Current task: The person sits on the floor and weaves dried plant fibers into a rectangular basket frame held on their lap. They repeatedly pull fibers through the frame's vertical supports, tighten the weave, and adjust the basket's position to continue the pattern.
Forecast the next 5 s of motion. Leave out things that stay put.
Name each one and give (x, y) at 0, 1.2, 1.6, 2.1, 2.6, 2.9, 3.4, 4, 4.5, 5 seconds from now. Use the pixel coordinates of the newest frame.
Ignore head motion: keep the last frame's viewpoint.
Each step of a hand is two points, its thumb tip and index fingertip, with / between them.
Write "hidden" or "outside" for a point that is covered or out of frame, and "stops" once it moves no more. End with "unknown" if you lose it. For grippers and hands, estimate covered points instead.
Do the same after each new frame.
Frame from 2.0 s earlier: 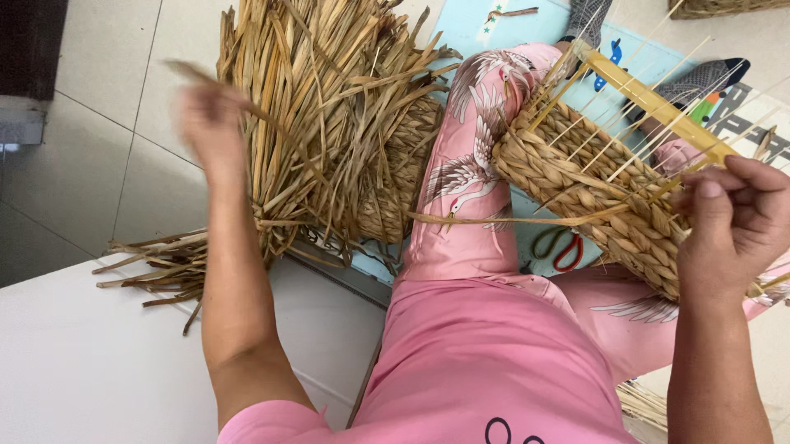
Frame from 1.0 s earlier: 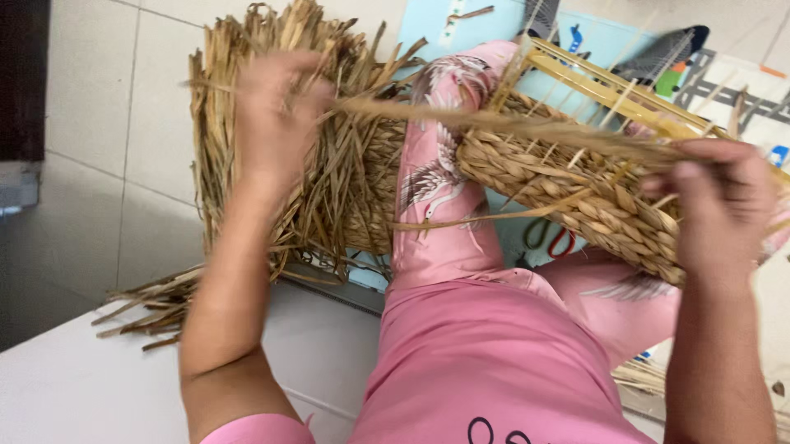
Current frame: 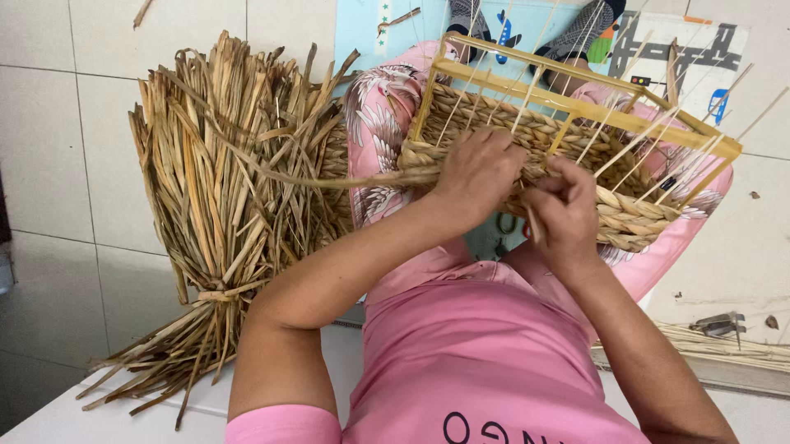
rectangular woven basket with yellow frame: (568, 148) (565, 140) (568, 147) (561, 136) (564, 138) (565, 134) (565, 141) (573, 139) (567, 135) (560, 134)
dried plant fiber strand: (358, 181) (348, 188) (452, 136) (452, 101) (392, 116) (356, 158) (341, 139) (440, 70) (447, 87) (370, 196)
left hand: (509, 167)/(513, 159) (492, 151)/(495, 145) (433, 129)/(425, 115) (507, 142)/(505, 134) (485, 161)/(486, 141) (462, 152)/(463, 147) (460, 138)/(462, 129) (471, 164)/(471, 156) (491, 148)/(485, 139) (489, 175)/(507, 154)
right hand: (530, 192)/(532, 188) (535, 151)/(540, 147) (500, 160)/(503, 154) (516, 166)/(523, 162) (502, 168)/(494, 156) (501, 148)/(503, 145) (511, 151)/(517, 144) (500, 155)/(515, 155) (500, 171)/(511, 164) (488, 152)/(491, 141)

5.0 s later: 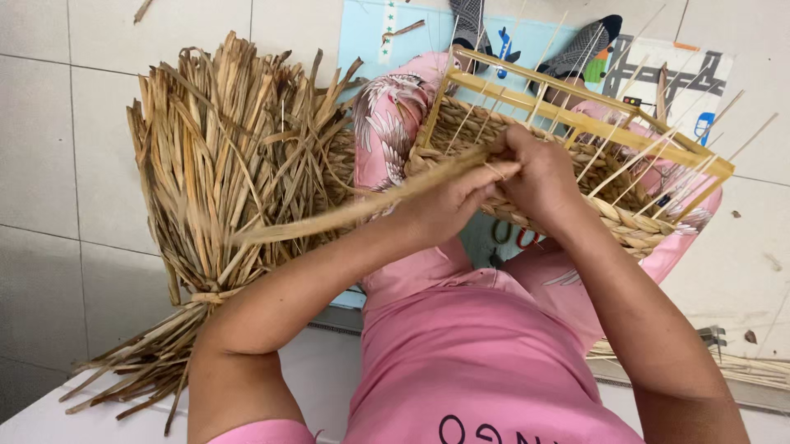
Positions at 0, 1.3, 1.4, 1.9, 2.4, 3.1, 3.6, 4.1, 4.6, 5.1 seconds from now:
rectangular woven basket with yellow frame: (565, 150) (569, 156) (570, 154) (577, 158) (587, 160) (580, 161) (584, 163) (590, 163) (582, 158) (580, 160)
dried plant fiber strand: (377, 202) (395, 151) (394, 150) (362, 154) (417, 111) (401, 139) (462, 150) (361, 122) (368, 94) (333, 132)
left hand: (496, 187)/(516, 167) (462, 206)/(476, 191) (461, 202)/(463, 197) (454, 154)/(445, 151) (466, 171)/(476, 158) (463, 165)/(461, 148) (439, 151)/(444, 146) (437, 163)/(441, 148) (460, 148)/(461, 141) (437, 144)/(428, 118)
right hand: (493, 164)/(497, 153) (495, 155)/(491, 150) (495, 155)/(491, 152) (485, 168)/(499, 149) (485, 163)/(486, 158) (477, 168)/(477, 161) (484, 153)/(480, 137) (456, 155)/(466, 150) (468, 165)/(480, 154) (463, 167)/(455, 148)

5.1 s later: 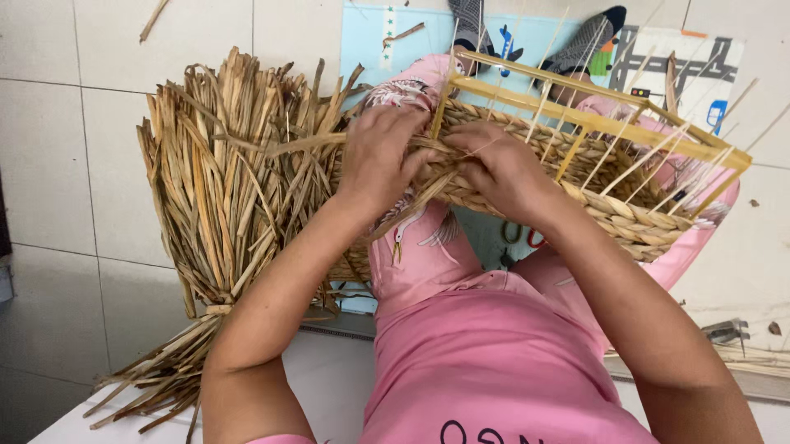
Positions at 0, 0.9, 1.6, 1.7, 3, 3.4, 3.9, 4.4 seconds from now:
rectangular woven basket with yellow frame: (578, 154) (582, 156) (584, 159) (583, 158) (572, 161) (569, 168) (566, 165) (562, 159)
dried plant fiber strand: (321, 141) (329, 156) (370, 126) (405, 138) (396, 205) (364, 159) (341, 135) (341, 135)
left hand: (432, 145)/(421, 120) (420, 129)/(428, 128) (411, 169)/(409, 149) (417, 185)/(410, 179) (423, 128)/(421, 123) (356, 118)/(358, 111) (229, 143)/(229, 138) (278, 185)/(277, 186)
right hand: (460, 167)/(451, 149) (476, 142)/(483, 137) (445, 148)/(452, 146) (446, 145)/(452, 142) (445, 153)/(482, 77) (445, 158)/(476, 83) (443, 163)/(454, 103) (455, 154)/(458, 111)

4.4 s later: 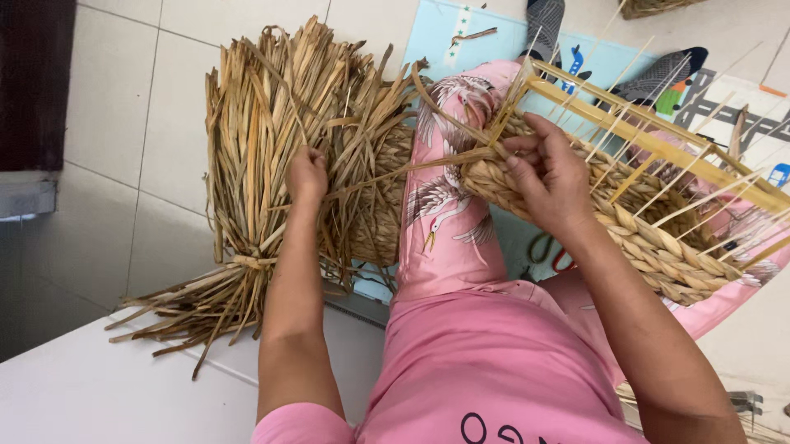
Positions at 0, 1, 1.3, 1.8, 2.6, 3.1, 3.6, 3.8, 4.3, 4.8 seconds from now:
dried plant fiber strand: (294, 111) (441, 182) (492, 217) (535, 228) (505, 248) (504, 264) (504, 267) (505, 267) (504, 266) (483, 250)
dried plant fiber strand: hidden hidden hidden hidden hidden hidden hidden (301, 167) (282, 129) (469, 213)
left hand: (320, 158)/(318, 159) (449, 255)/(461, 242) (441, 298)/(453, 294) (390, 298)/(402, 291) (384, 161)/(387, 147) (322, 182)/(325, 176) (327, 212)/(328, 206) (324, 202)/(325, 197) (299, 156)/(306, 149) (460, 233)/(457, 232)
right hand: (513, 161)/(527, 118) (450, 223)/(438, 213) (483, 191)/(481, 189) (642, 121)/(603, 137) (551, 149)/(528, 158) (529, 166)/(510, 162) (524, 169)/(506, 168) (526, 170)/(506, 170) (527, 164)/(505, 170) (507, 177)/(489, 180)

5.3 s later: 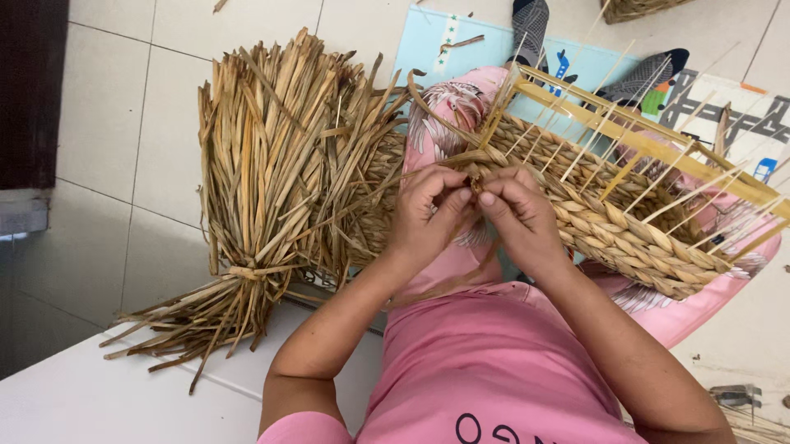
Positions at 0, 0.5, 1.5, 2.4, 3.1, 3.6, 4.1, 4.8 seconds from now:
rectangular woven basket with yellow frame: (615, 183) (615, 183) (615, 183) (619, 184) (619, 180) (612, 176) (625, 176) (612, 165)
dried plant fiber strand: (484, 261) (478, 255) (426, 140) (354, 178) (333, 158) (328, 179) (331, 162) (446, 96)
dried plant fiber strand: (426, 173) (417, 172) (420, 136) (360, 169) (352, 144) (346, 175) (350, 146) (446, 99)
left hand: (465, 192)/(463, 182) (486, 196)/(484, 188) (376, 116)/(367, 69) (484, 153)/(485, 146) (471, 157)/(475, 145) (464, 147)/(464, 140) (441, 128)/(442, 122) (482, 203)/(488, 177)
right hand: (484, 200)/(481, 200) (487, 204)/(498, 204) (541, 143)/(546, 140) (500, 159)/(513, 149) (502, 164)/(497, 148) (486, 153)/(484, 148) (486, 146)/(487, 142) (534, 120)/(544, 120)

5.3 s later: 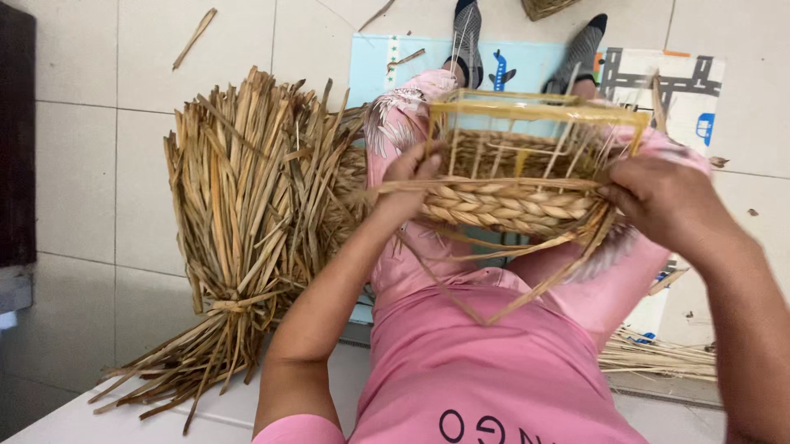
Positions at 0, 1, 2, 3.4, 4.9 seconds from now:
dried plant fiber strand: (481, 184) (488, 188) (488, 225) (489, 144) (431, 191)
dried plant fiber strand: (481, 186) (488, 191) (488, 227) (508, 137) (432, 179)
left hand: (439, 160)/(445, 147) (600, 191)/(602, 186) (570, 269)/(582, 206) (517, 226)/(533, 211) (531, 204)/(525, 196)
right hand: (607, 195)/(611, 185) (603, 213)/(606, 205) (588, 189)/(582, 187) (563, 195)/(576, 190) (557, 186)/(556, 180)

